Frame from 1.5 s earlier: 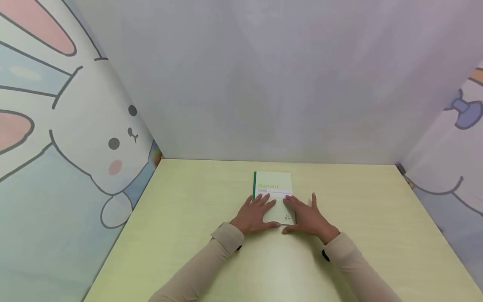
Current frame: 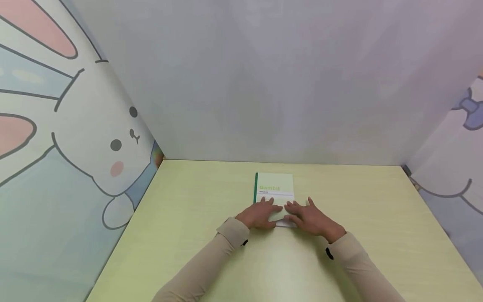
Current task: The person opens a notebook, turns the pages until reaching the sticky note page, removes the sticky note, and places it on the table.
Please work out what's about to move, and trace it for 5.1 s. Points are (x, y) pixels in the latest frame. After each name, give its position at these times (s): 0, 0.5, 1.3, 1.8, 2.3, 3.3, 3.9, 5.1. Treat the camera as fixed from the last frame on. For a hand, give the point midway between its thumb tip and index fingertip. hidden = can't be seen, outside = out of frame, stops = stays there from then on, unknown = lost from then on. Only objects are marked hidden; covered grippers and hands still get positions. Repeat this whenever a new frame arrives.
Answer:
green-spined notebook: (275, 199) (275, 199) (275, 198) (275, 199) (272, 199) (256, 197) stops
left hand: (281, 219) (281, 219) (284, 208) (275, 212) (260, 208) (232, 213) (230, 215) (255, 226)

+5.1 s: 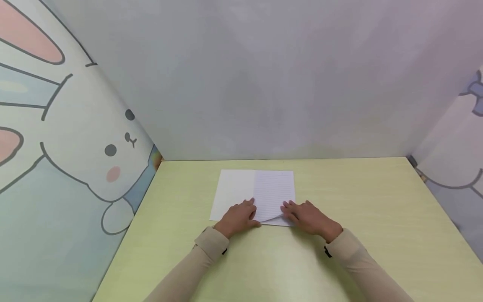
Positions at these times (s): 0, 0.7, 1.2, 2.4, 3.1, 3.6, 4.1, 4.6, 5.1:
left hand: (255, 226) (257, 224) (256, 219) (224, 213) (222, 212) (249, 226) (259, 226) (265, 221) (263, 220)

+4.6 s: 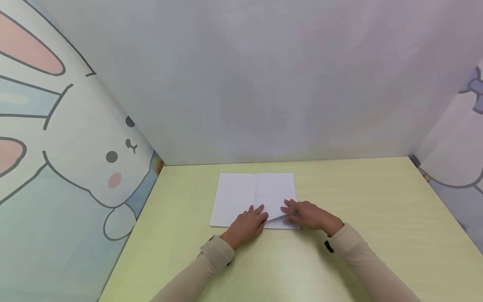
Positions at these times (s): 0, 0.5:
right hand: (285, 217) (292, 210)

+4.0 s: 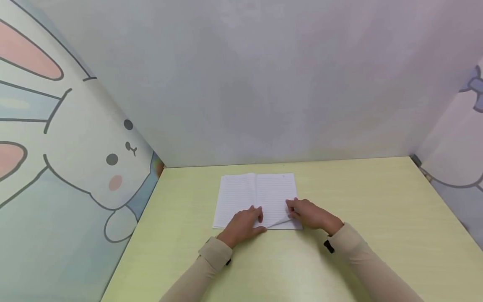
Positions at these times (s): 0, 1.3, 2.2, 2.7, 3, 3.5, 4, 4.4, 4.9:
left hand: (264, 229) (256, 223) (223, 218) (229, 202) (240, 211) (252, 227) (259, 230) (259, 227) (257, 221)
right hand: (292, 218) (282, 220) (285, 220) (288, 221) (288, 221) (287, 224) (287, 220) (286, 205) (285, 216)

